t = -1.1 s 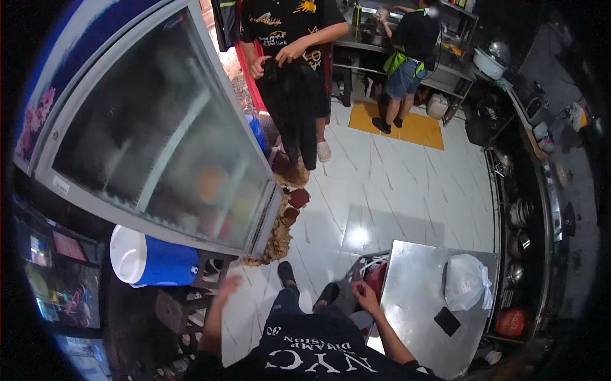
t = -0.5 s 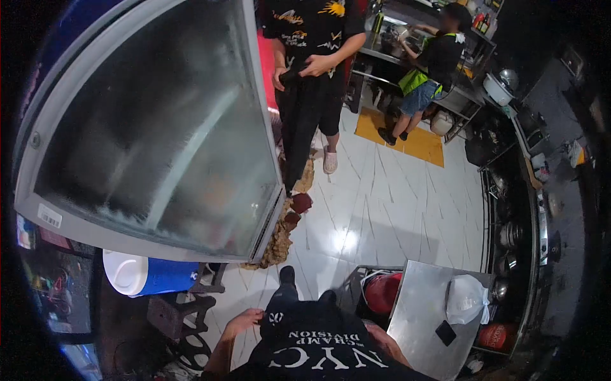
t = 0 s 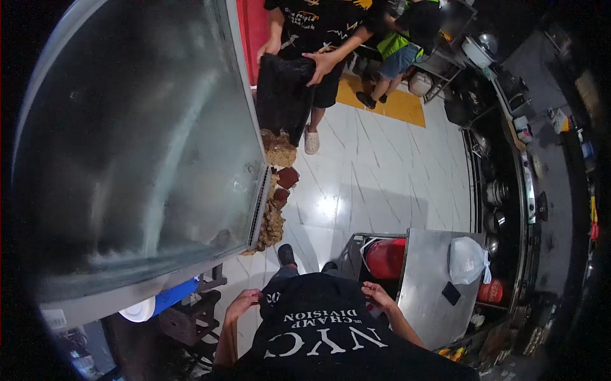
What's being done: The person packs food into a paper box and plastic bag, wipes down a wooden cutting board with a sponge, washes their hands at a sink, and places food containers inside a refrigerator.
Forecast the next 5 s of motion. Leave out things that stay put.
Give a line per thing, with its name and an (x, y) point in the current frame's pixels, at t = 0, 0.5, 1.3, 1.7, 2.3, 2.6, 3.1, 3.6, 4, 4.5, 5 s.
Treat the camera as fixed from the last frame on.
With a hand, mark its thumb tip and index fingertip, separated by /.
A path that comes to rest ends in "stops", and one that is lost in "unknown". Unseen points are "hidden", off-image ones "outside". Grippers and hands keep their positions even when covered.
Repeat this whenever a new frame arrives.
left hand: (258, 299)/(263, 298) (258, 285)/(262, 284) (262, 271)/(266, 271) (272, 269)/(276, 269) (280, 261)/(282, 263) (317, 209)/(317, 212) (377, 155)/(376, 158) (436, 136)/(434, 137) (464, 144)/(462, 144) (491, 168)/(489, 167) (517, 204)/(517, 202)
right hand: (363, 288)/(363, 290) (360, 292)/(358, 294) (364, 289)/(361, 291) (380, 288)/(381, 290) (377, 291)/(375, 293) (406, 233)/(409, 238) (428, 195)/(424, 203) (444, 194)/(437, 195) (466, 200)/(461, 198) (490, 206)/(486, 207) (502, 214)/(500, 213)

